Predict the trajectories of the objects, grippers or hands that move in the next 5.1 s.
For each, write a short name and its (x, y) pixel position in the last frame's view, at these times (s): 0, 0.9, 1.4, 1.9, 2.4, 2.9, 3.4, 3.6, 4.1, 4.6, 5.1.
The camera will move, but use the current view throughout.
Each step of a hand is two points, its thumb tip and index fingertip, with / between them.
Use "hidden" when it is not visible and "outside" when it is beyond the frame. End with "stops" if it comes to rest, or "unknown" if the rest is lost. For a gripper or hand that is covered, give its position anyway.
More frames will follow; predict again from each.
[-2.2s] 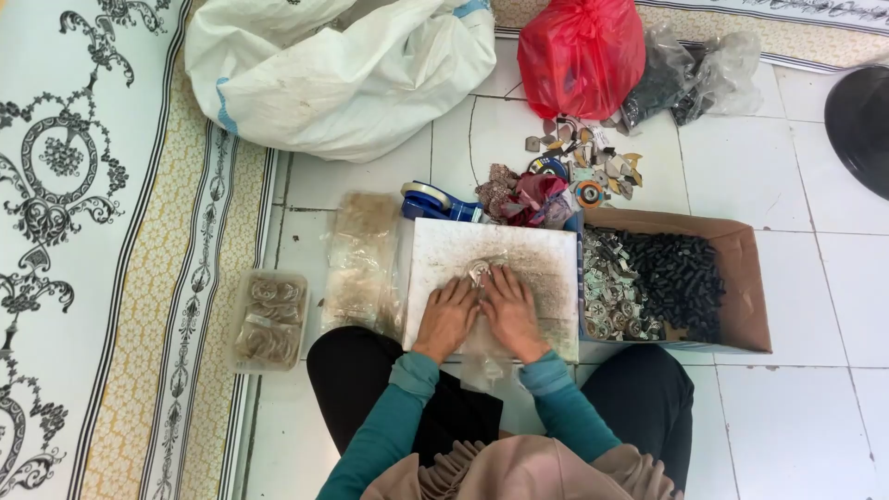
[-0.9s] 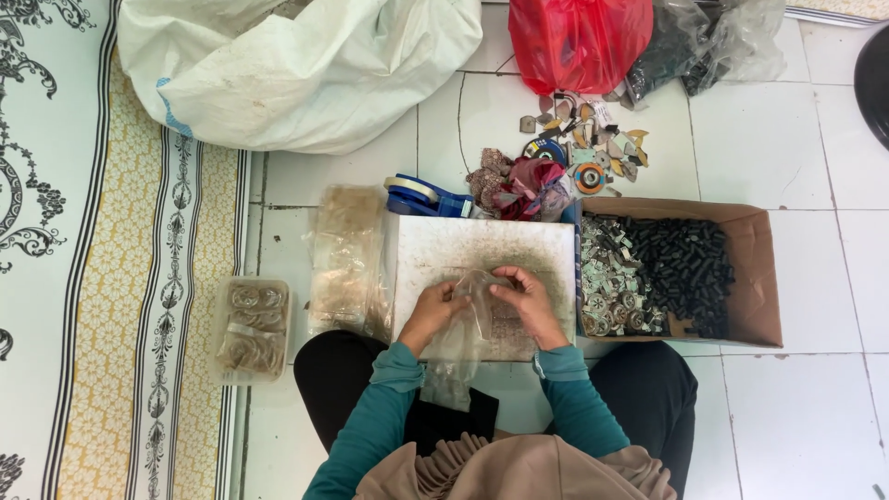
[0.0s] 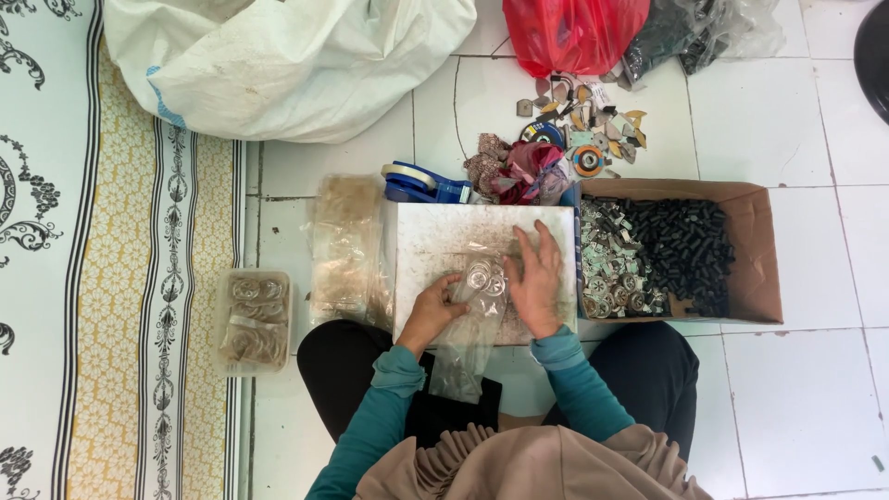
clear plastic bag with metal rings: (474, 306) (482, 308) (481, 304) (484, 303) (489, 296) (487, 294) stops
left hand: (471, 310)/(463, 280) (462, 307)/(454, 283) (471, 285)/(453, 265) (467, 279)/(460, 277) (460, 290)/(448, 276) (480, 283)/(469, 251) (484, 282)/(490, 256) (482, 275)/(480, 248) (477, 287)/(480, 272) (474, 294)/(471, 285) (474, 303)/(471, 295)
right hand: (504, 256)/(513, 226) (502, 315)/(504, 284) (497, 304)/(507, 280) (502, 276)/(504, 278) (514, 290)/(519, 280) (493, 295)/(487, 280) (497, 296)/(488, 279) (498, 290)/(490, 270) (488, 286)/(488, 265) (478, 271)/(491, 247) (492, 284)/(482, 265)

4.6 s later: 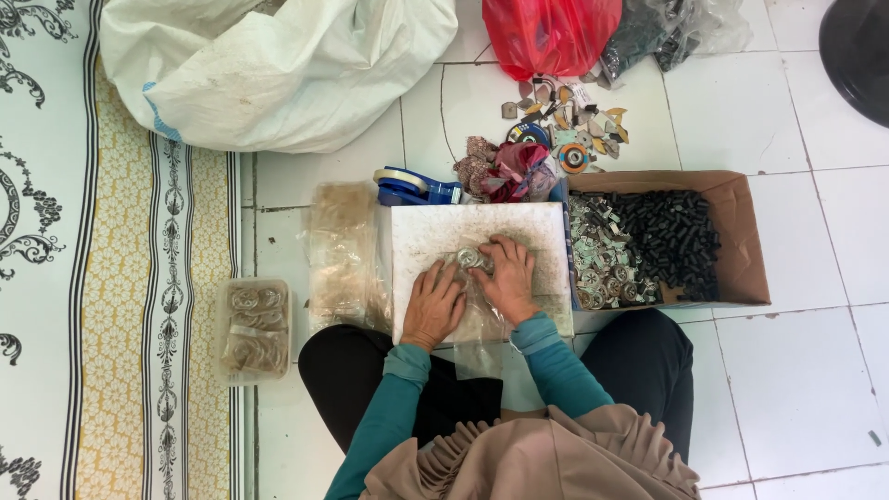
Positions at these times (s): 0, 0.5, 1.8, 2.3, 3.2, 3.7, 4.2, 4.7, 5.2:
left hand: (465, 293)/(461, 284) (465, 302)/(462, 294) (457, 333)/(475, 322) (462, 317)/(452, 295) (484, 339)/(488, 302) (493, 349)/(484, 306) (487, 348)/(483, 307) (474, 343)/(478, 308) (471, 340)/(474, 318)
right hand: (468, 271)/(479, 247) (481, 282)/(470, 264) (499, 342)/(488, 321) (504, 308)/(514, 283) (493, 298)/(501, 282) (499, 297)/(505, 282) (490, 323)/(485, 299) (483, 346)/(484, 315) (483, 342)/(484, 316)

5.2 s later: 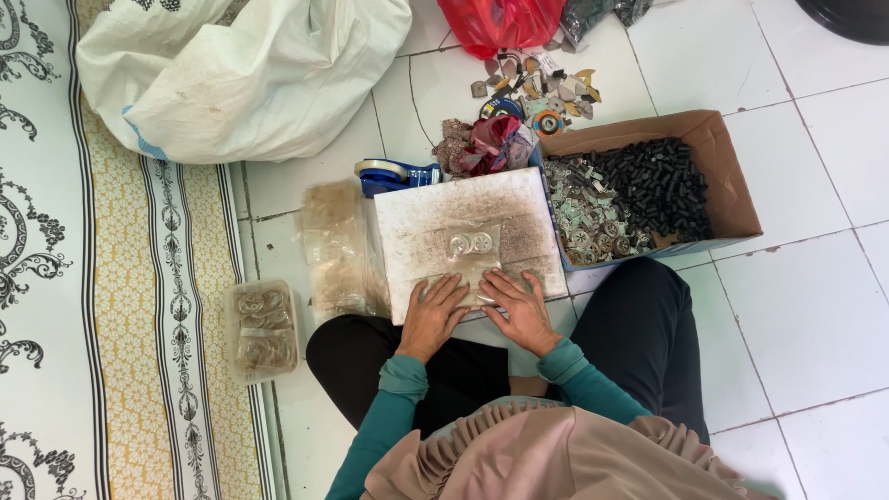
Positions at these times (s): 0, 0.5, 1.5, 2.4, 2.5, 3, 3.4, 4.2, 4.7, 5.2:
left hand: (469, 308)/(469, 286) (473, 305)/(467, 290) (454, 282)/(460, 263) (452, 266)/(458, 263) (453, 267)/(457, 263) (460, 277)/(456, 258) (454, 268)/(455, 269) (487, 284)/(479, 253) stops
right hand: (479, 307)/(477, 283) (481, 300)/(480, 290) (481, 272)/(494, 280) (491, 267)/(494, 261) (491, 266)/(492, 259) (483, 283)/(490, 262) (493, 261)/(502, 264) (486, 246)/(502, 253) (480, 214)/(484, 208) (452, 182)/(453, 181)

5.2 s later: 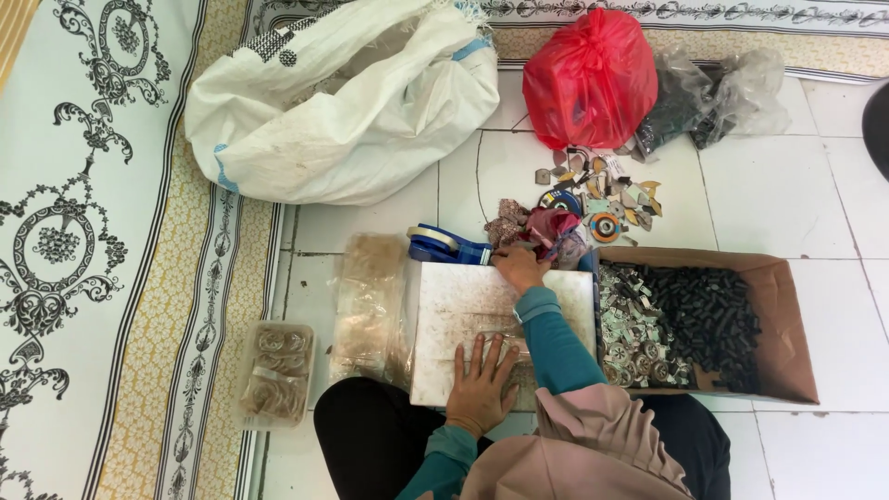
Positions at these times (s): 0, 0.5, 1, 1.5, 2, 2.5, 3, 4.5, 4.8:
right hand: (494, 259)/(494, 257) (488, 254)/(494, 260) (485, 254)/(477, 245) (478, 253)/(479, 250) (490, 246)/(491, 251) (497, 253)/(506, 254) (498, 253)/(502, 257) (508, 341)/(504, 333) (512, 340)/(510, 332)

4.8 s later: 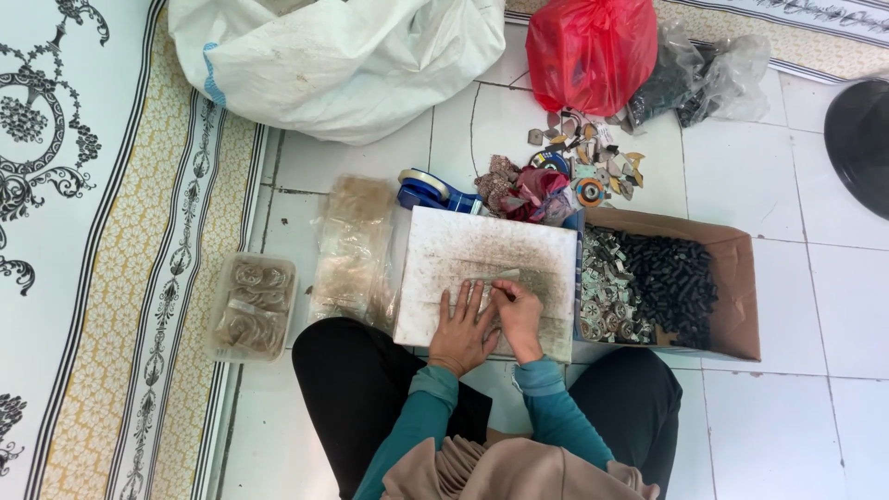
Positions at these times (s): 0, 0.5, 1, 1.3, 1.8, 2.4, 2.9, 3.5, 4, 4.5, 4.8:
clear plastic bag with metal rings: (490, 283) (488, 286) (487, 284) (488, 283) (491, 284) (425, 299) (322, 312) (241, 317) (246, 332) stops
left hand: (498, 328)/(498, 297) (498, 328)/(499, 298) (498, 328)/(493, 289) (498, 329)/(493, 290) (498, 328)/(490, 290) (423, 306)/(425, 305) (304, 302)/(300, 310) (254, 309)/(233, 308) (386, 301)/(388, 280) (492, 314)/(504, 303) (497, 321)/(503, 308)
right hand: (493, 292)/(493, 285) (493, 291)/(506, 266) (488, 276)/(520, 254) (490, 273)/(527, 249) (501, 280)/(520, 267) (440, 299)/(447, 270) (321, 317)/(322, 297) (306, 309)/(301, 289) (405, 309)/(400, 292) (528, 305)/(526, 294) (528, 222)/(527, 213)

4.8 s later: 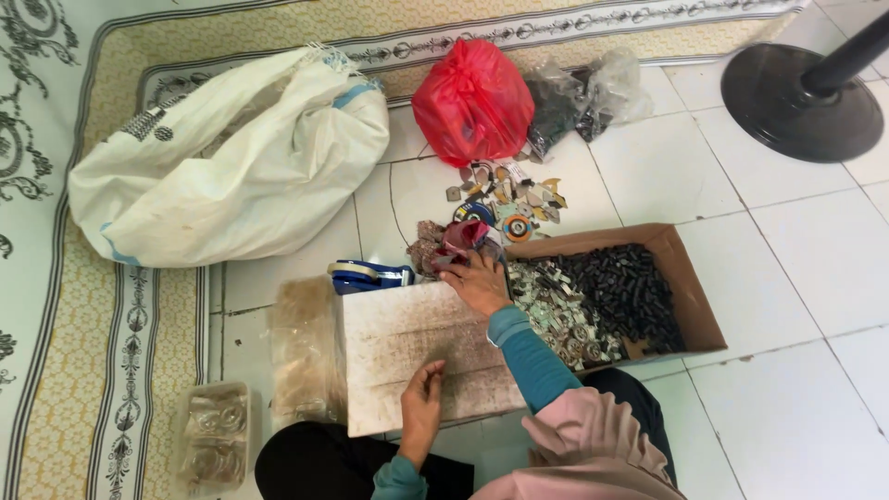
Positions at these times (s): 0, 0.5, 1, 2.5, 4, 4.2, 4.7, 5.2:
red and pink cloth rag: (465, 243) (461, 254) (491, 403) (474, 404) (414, 400) (452, 408) (416, 435) (396, 409)
left hand: (438, 380)/(442, 365) (434, 385)/(440, 369) (458, 402)/(482, 381) (468, 402)/(453, 356) (399, 373)/(427, 352) (428, 382)/(454, 364) (381, 368)/(408, 387) (396, 384)/(435, 360)
right hand: (442, 275)/(444, 266) (473, 236)/(462, 249) (461, 474)/(459, 414) (439, 367)/(427, 343) (412, 427)/(398, 393) (437, 358)/(439, 330) (419, 445)/(411, 448) (406, 436)/(390, 407)

